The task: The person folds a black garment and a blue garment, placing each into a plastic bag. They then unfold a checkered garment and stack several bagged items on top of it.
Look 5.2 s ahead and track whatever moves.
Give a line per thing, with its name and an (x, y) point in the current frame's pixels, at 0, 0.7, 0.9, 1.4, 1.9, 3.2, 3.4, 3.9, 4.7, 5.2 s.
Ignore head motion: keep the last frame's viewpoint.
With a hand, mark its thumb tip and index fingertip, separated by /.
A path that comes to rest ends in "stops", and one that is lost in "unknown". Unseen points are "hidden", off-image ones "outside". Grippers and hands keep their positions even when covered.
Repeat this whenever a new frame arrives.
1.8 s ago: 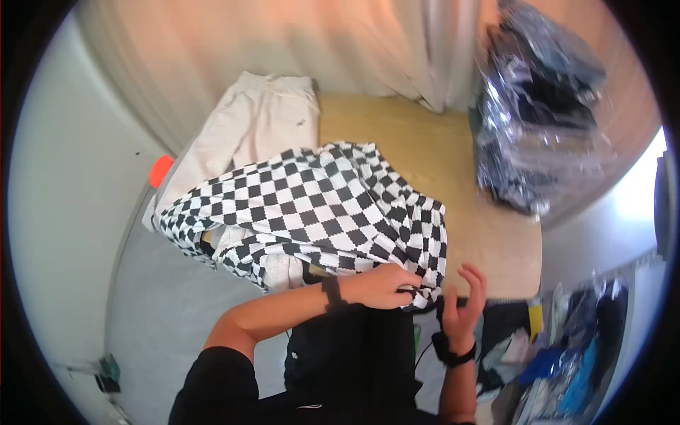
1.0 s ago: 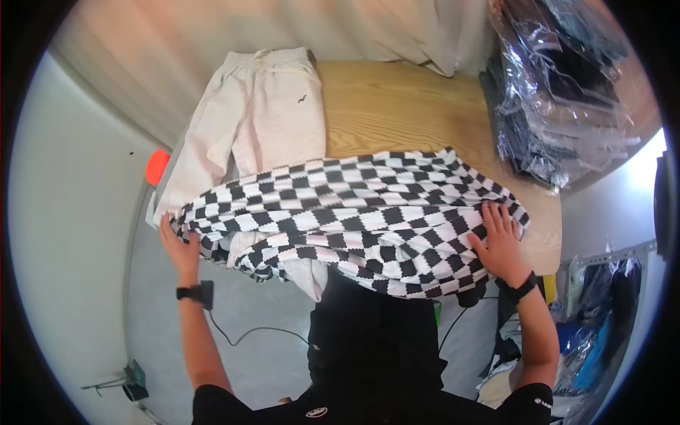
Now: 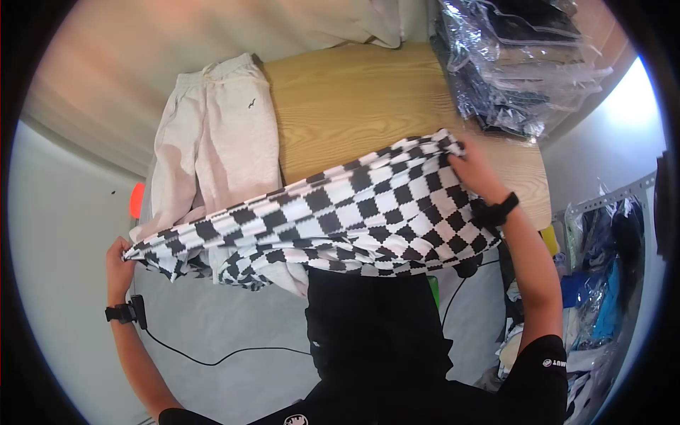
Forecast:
black and white checkered pants: (335, 215) (396, 197) (393, 193) (381, 195) (390, 193) (391, 209) (368, 185) (356, 182) (361, 200) (380, 198)
left hand: (134, 254)/(125, 252) (165, 187)/(164, 183) (170, 202)/(168, 196) (140, 161)/(133, 162) (193, 271)/(199, 270) (203, 289)/(194, 283) (241, 228)/(228, 204) (221, 238)/(204, 221) (171, 285)/(177, 301) (384, 59)/(397, 63)
right hand: (452, 155)/(457, 145) (539, 189)/(543, 183) (527, 183)/(532, 175) (527, 162)/(529, 163) (549, 219)/(553, 207) (558, 232)/(551, 224) (543, 207)/(545, 188) (525, 195)/(536, 171) (566, 175)/(564, 167) (563, 113)/(559, 100)

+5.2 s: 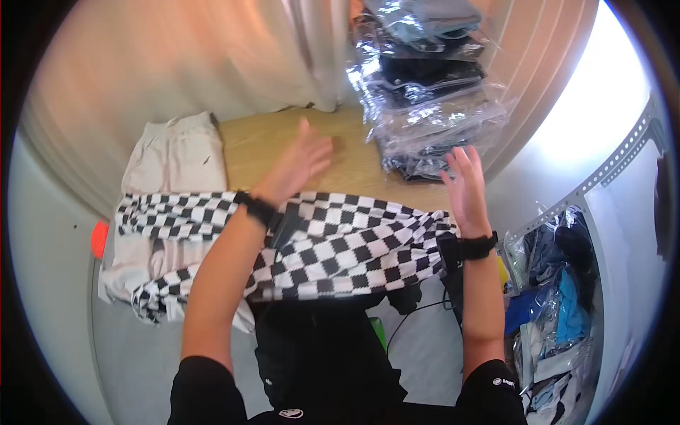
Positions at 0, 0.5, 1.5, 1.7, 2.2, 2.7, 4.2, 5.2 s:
stack of bagged clothes with light blue garment: (425, 45) (394, 58) (294, 134) (281, 139) (253, 145) (253, 145) (262, 146) (256, 144)
bagged red and pale gray garment: hidden (460, 92) (460, 92) (378, 111) (372, 102) (369, 90) (440, 77) (432, 78)
left hand: (303, 133)/(319, 135) (308, 64)/(326, 63) (245, 159)/(257, 161) (233, 160)/(245, 164) (209, 161)/(220, 164) stops
right hand: (460, 155)/(465, 145) (396, 140)/(409, 134) (380, 174)/(394, 172) (395, 164)/(401, 156) (366, 136)/(387, 133) (351, 110)/(385, 116) (480, 81)/(467, 87) (480, 100)/(470, 108)

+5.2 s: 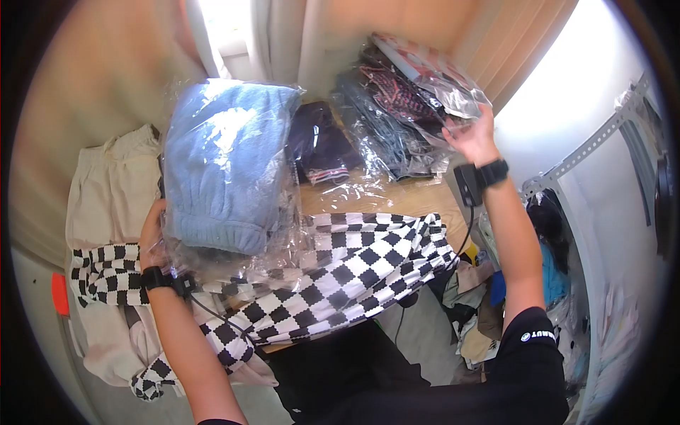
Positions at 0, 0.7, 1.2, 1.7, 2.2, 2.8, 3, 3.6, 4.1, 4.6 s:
stack of bagged clothes with light blue garment: (231, 175) (231, 173) (231, 175) (231, 175) (226, 176) (215, 186) (214, 188) (221, 184) (231, 173) (229, 171)
bagged navy garment with striped trim: (322, 143) (326, 144) (323, 146) (342, 123) (466, 17) (432, 60) (426, 58) (422, 56) (409, 43) (409, 43)
left hand: (163, 196)/(178, 195) (164, 196)/(179, 194) (165, 195)/(179, 195) (165, 197)/(181, 194) (160, 201)/(171, 193) (154, 214)/(164, 207) (153, 216)/(163, 208) (157, 212)/(166, 203) (166, 198)/(178, 191) (170, 197)/(187, 195)
right hand: (476, 100)/(460, 106) (350, 172)/(363, 153) (332, 156)/(330, 166) (352, 123)/(354, 111) (496, 50)/(494, 37) (467, 72)/(460, 69) (464, 73)/(458, 72) (469, 66)/(464, 65) (516, 134)/(519, 129) (276, 174)/(264, 185)

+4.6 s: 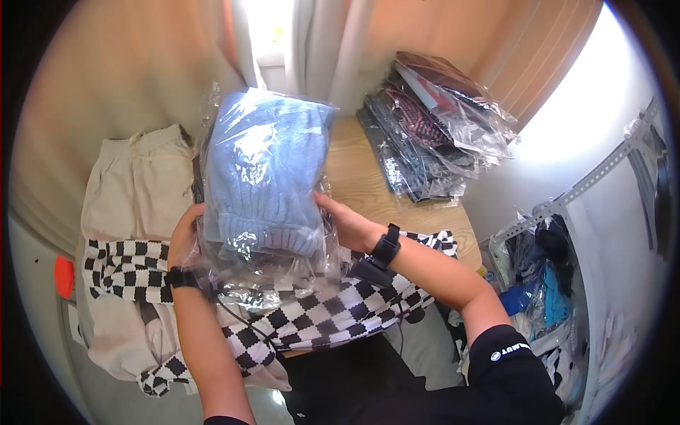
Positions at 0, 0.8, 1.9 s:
stack of bagged clothes with light blue garment: (266, 183) (496, 79) (486, 82)
left hand: (204, 202)/(220, 201) (415, 30)/(387, 24) (457, 69)/(456, 74)
right hand: (314, 190)/(296, 199) (573, 100)/(546, 68) (533, 85)/(516, 89)

